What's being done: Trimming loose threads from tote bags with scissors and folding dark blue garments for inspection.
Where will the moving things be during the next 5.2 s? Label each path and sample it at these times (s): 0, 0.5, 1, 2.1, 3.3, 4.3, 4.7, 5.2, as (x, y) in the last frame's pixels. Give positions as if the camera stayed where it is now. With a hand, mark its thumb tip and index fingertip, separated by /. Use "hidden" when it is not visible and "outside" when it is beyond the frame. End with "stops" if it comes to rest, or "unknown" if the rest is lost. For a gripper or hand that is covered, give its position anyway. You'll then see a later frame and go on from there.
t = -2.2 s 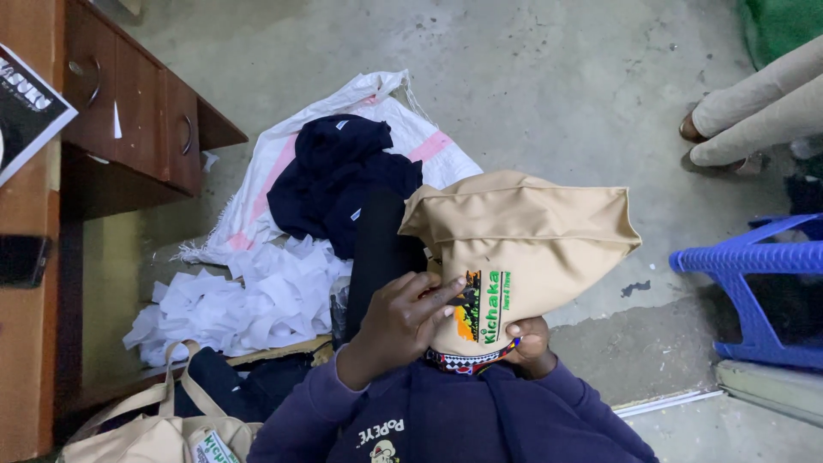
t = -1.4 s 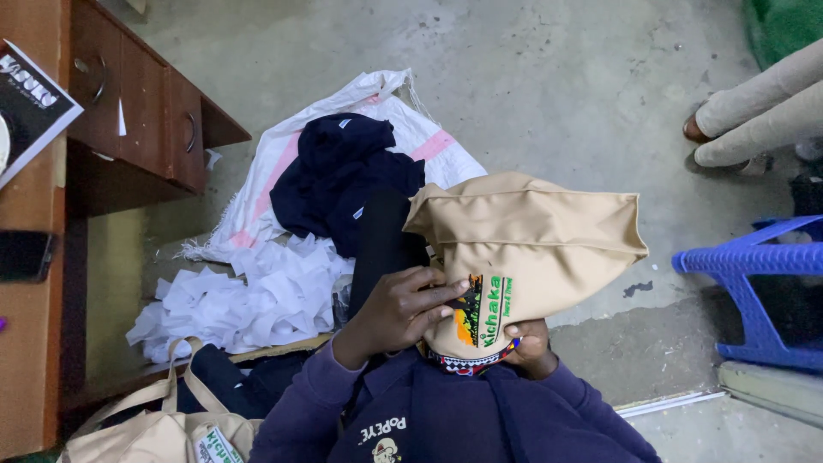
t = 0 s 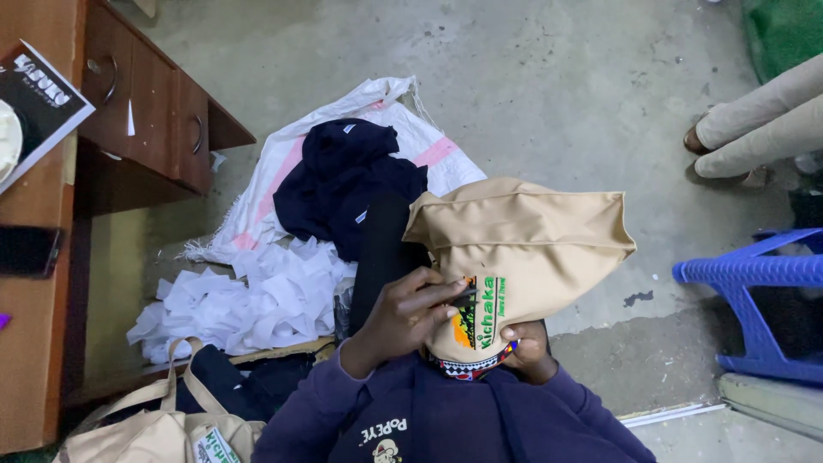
small thread snips: (455, 298) (460, 306) (459, 306) (459, 304) (471, 315) (459, 311) stops
left hand: (459, 308)/(467, 289) (461, 312)/(472, 291) (459, 312)/(471, 296) (459, 306)/(467, 295) (471, 318)/(480, 301) (462, 318)/(467, 296) (459, 315)/(465, 301) (458, 319)/(464, 306)
right hand: (499, 336)/(475, 288) (487, 341)/(477, 285) (491, 344)/(473, 283) (492, 342)/(473, 289) (493, 332)/(474, 287) (526, 316)/(497, 275) stops

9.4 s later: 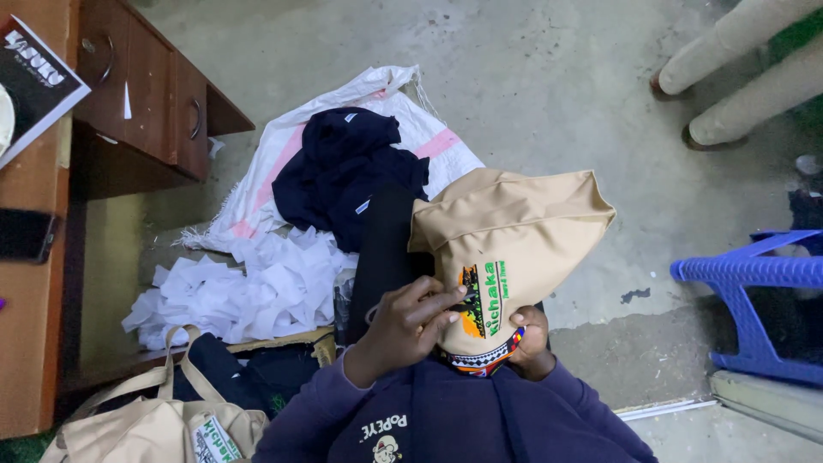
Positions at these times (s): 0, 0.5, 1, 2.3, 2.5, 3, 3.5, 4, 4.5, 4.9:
small thread snips: (458, 306) (461, 306) (462, 303) (446, 291) (448, 289) (448, 290) (444, 293) (443, 288) stops
left hand: (458, 313)/(465, 296) (458, 315)/(469, 295) (460, 308)/(467, 299) (446, 294)/(452, 273) (453, 291)/(458, 274) (453, 292)/(458, 276) (446, 296)/(454, 281) (445, 291)/(451, 282) (449, 289)/(455, 279) (450, 285)/(457, 278)
right hand: (517, 313)/(481, 279) (519, 316)/(486, 279) (516, 316)/(480, 275) (516, 325)/(479, 286) (517, 323)/(478, 287) (516, 322)/(478, 294) (510, 321)/(474, 299) (512, 320)/(474, 300) (510, 326)/(477, 304) (514, 317)/(477, 294)

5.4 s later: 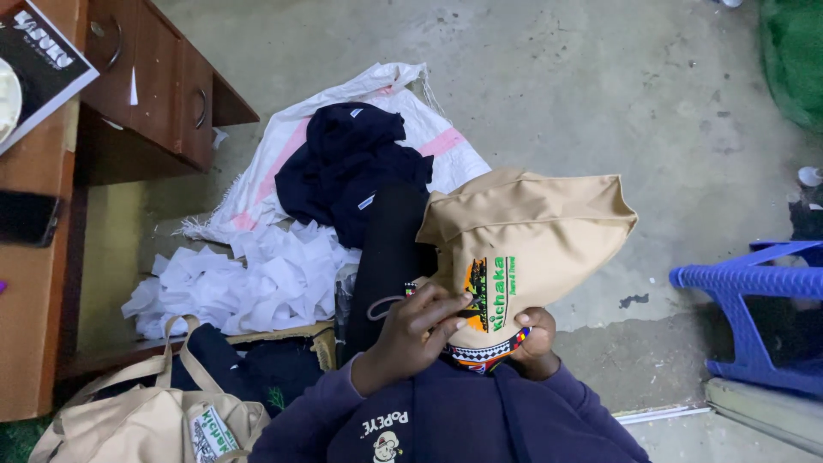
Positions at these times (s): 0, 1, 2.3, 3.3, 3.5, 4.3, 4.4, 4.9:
beige Kichaka tote bag: (514, 255) (515, 255) (536, 238) (553, 223) (584, 222) (436, 206) (432, 214) (441, 233)
small thread snips: (463, 313) (464, 312) hidden outside stops
left hand: (466, 319)/(472, 301) (463, 316)/(469, 304) (94, 290)/(79, 284) (429, 217)/(434, 218) (455, 253)/(455, 262) (498, 268)/(509, 237) (505, 285)/(518, 262) (464, 247)/(456, 225)
right hand: (519, 315)/(481, 268) (533, 307)/(499, 270) (550, 274)/(543, 289) (576, 282)/(569, 261) (568, 266)/(557, 227) (502, 255)/(475, 240) (504, 232)/(487, 227) (503, 213)/(492, 212)

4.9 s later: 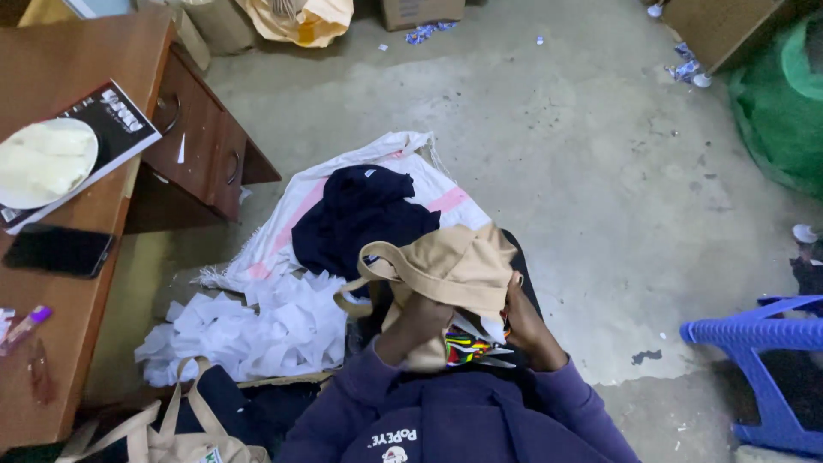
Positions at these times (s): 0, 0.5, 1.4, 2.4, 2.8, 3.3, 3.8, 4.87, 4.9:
beige Kichaka tote bag: (450, 280) (488, 261) (485, 262) (498, 267) (494, 269) (476, 273) (495, 270) (479, 272) (478, 272)
large grey-handled scissors: (486, 356) (486, 356) (486, 356) (486, 356) (486, 356) (443, 346) (410, 354) (473, 328) (472, 328)
left hand: (471, 293)/(464, 273) (469, 257)/(463, 229) (463, 278)/(466, 288) (456, 259)/(457, 253) (476, 268)/(469, 254) (412, 392)/(405, 366) (392, 370)/(395, 370) (454, 369)/(450, 380) (454, 369)/(449, 381)
right hand: (506, 261)/(496, 262) (496, 343)/(474, 309) (492, 310)/(501, 284) (569, 281)/(591, 263) (482, 303)/(488, 284) (517, 281)/(526, 264) (557, 282)/(566, 261) (503, 288)/(518, 276) (503, 289)/(519, 276)

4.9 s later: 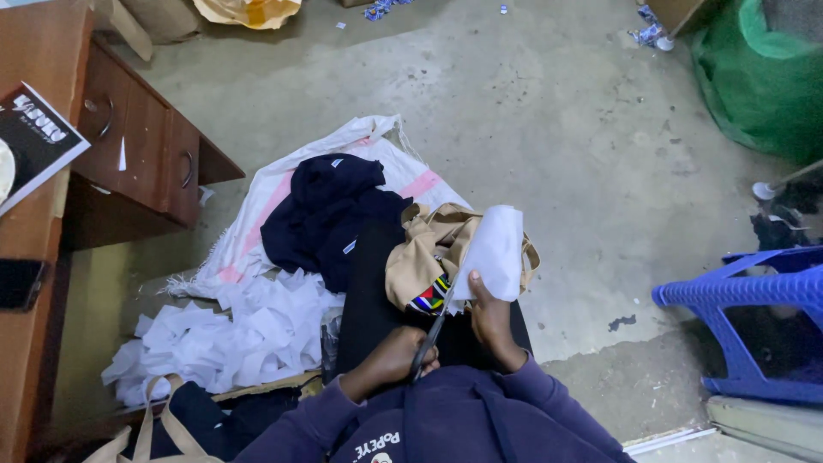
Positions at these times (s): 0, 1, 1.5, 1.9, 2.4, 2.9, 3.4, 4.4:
beige Kichaka tote bag: (450, 257) (447, 239) (443, 253) (442, 257) (441, 257) (452, 253) (448, 249) (433, 282)
large grey-handled scissors: (433, 331) (421, 276) (408, 294) (411, 294) (410, 299) (407, 281) (409, 246) (319, 235)
left hand: (432, 358)/(427, 371) (391, 296)/(380, 301) (376, 321)/(373, 312) (383, 314)/(379, 312) (391, 326)/(380, 327) (407, 301)/(402, 303) (426, 269)/(414, 268) (360, 257)/(353, 256)
right hand: (475, 273)/(491, 257) (498, 249)/(472, 244) (454, 278)/(454, 277) (455, 292)/(458, 286) (471, 265)/(469, 265) (456, 284)/(464, 273) (469, 279)/(460, 267) (462, 294)/(451, 280)

